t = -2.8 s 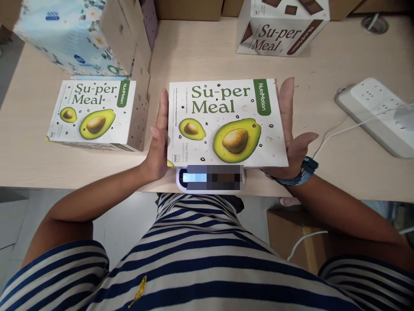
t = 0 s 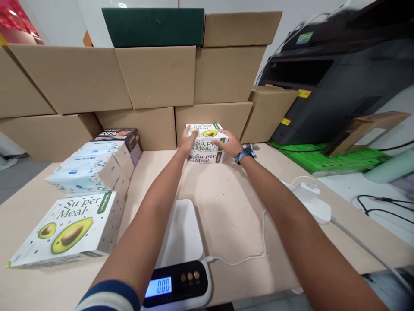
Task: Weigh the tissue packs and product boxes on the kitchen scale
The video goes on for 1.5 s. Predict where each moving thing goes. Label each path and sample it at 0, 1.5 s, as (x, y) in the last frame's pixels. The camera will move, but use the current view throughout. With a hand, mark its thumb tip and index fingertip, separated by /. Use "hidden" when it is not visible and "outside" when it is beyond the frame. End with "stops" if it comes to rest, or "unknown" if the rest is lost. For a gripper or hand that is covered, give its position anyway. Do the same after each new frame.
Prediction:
white avocado Su-per Meal box: (207, 138) (205, 148)
right hand: (214, 139)/(218, 132) (184, 158)/(186, 137)

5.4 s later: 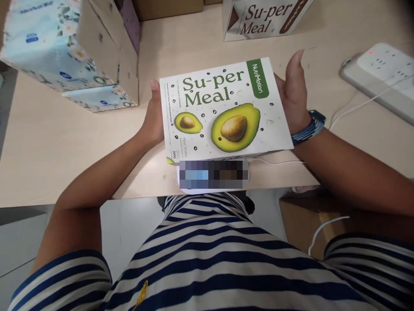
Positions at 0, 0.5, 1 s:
white avocado Su-per Meal box: (223, 112) (215, 122) (211, 126)
right hand: (307, 36)/(233, 83) (286, 39)/(240, 71) (303, 44)/(244, 81)

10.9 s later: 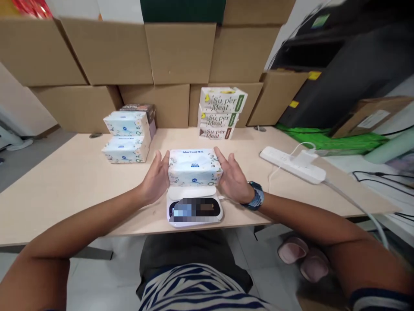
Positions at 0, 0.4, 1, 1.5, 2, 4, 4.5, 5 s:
light blue Manhua tissue pack: (194, 167) (200, 170) (190, 178) (192, 177) (195, 177) (203, 165) (206, 166) (208, 167)
left hand: (158, 145)/(171, 152) (182, 184)/(167, 161) (175, 196)/(152, 156) (178, 193)/(158, 156) (178, 197)/(163, 152) (184, 195)/(173, 150) unknown
right hand: (228, 149)/(212, 149) (210, 186)/(217, 150) (205, 189)/(214, 155) stops

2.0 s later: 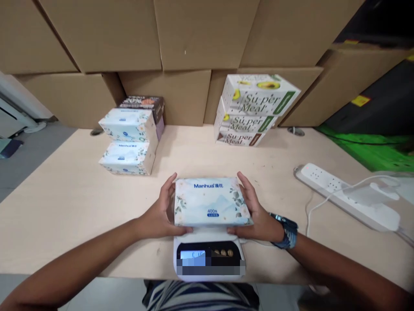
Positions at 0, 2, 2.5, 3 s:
light blue Manhua tissue pack: (211, 202) (225, 195) (227, 193) (229, 192)
left hand: (189, 235)/(173, 170) (198, 240)/(187, 176) unknown

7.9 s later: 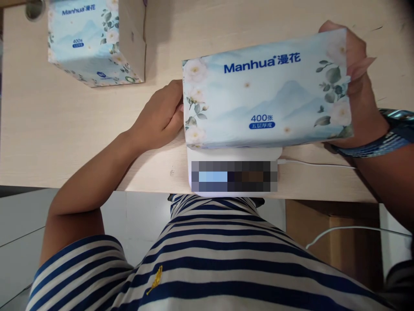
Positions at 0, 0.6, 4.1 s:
left hand: (177, 120)/(198, 93) (176, 115)/(193, 99) (191, 161)/(133, 56)

